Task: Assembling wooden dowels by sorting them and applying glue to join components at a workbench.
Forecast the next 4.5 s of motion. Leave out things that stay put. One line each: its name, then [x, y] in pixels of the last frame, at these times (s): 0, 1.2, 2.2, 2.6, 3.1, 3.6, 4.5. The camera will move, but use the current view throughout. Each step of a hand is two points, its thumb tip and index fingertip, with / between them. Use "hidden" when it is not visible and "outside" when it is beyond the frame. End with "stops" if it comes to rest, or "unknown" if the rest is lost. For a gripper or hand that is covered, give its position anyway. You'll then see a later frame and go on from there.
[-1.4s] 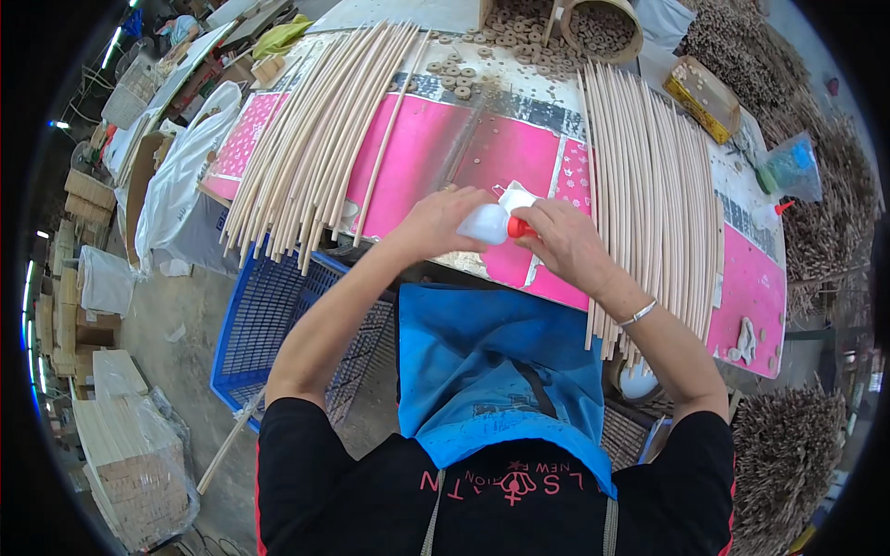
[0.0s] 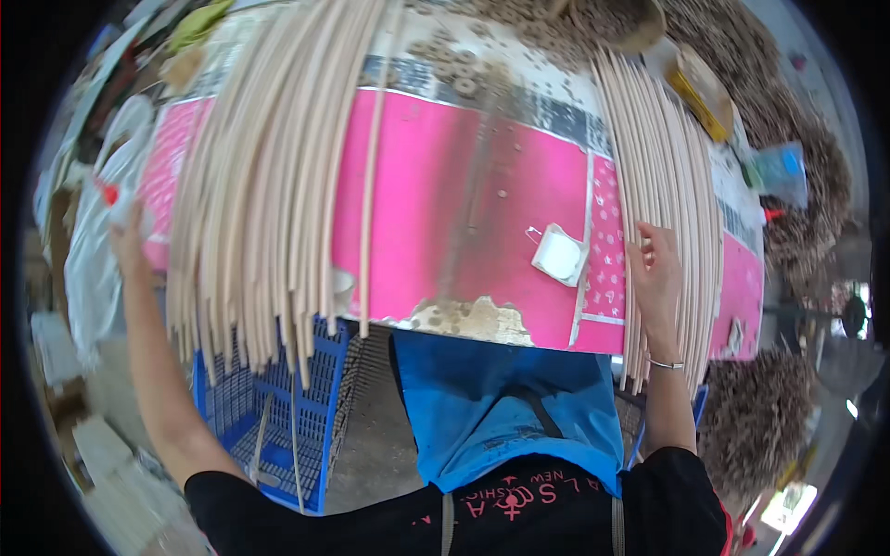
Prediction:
small square dish of white glue: [559, 256] [559, 256] [541, 310] stops
long pale wooden dowel: hidden [736, 228] [704, 180] [699, 194] [696, 192] [685, 178] [674, 191]
left hand: [107, 227]/[105, 218] [542, 305]/[532, 247] [534, 340]/[520, 286] [535, 343]/[524, 289] stops
right hand: [619, 244]/[626, 225] [712, 273]/[703, 268] [589, 210]/[584, 213] [584, 211]/[580, 216] [587, 201]/[577, 207] [577, 199]/[568, 204] [586, 203]/[573, 208]

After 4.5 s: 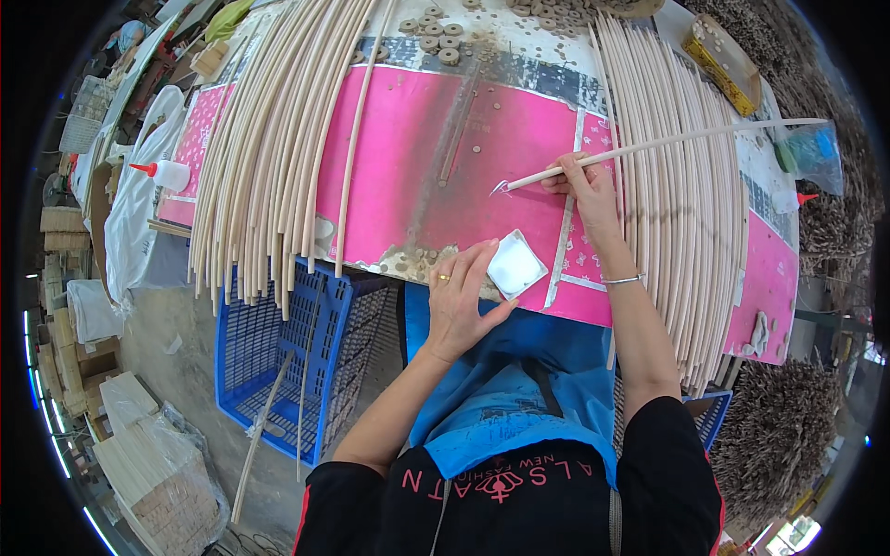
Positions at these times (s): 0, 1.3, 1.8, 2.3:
small square dish of white glue: [515, 265] [516, 265] [515, 265] [564, 229]
long pale wooden dowel: [665, 140] [651, 123] [649, 124] [731, 159]
left hand: [511, 302]/[491, 243] [511, 303]/[491, 245] [512, 300]/[491, 240] [553, 262]/[543, 198]
right hand: [565, 156]/[554, 164] [556, 149]/[545, 157] [561, 159]/[549, 169] [668, 197]/[657, 201]

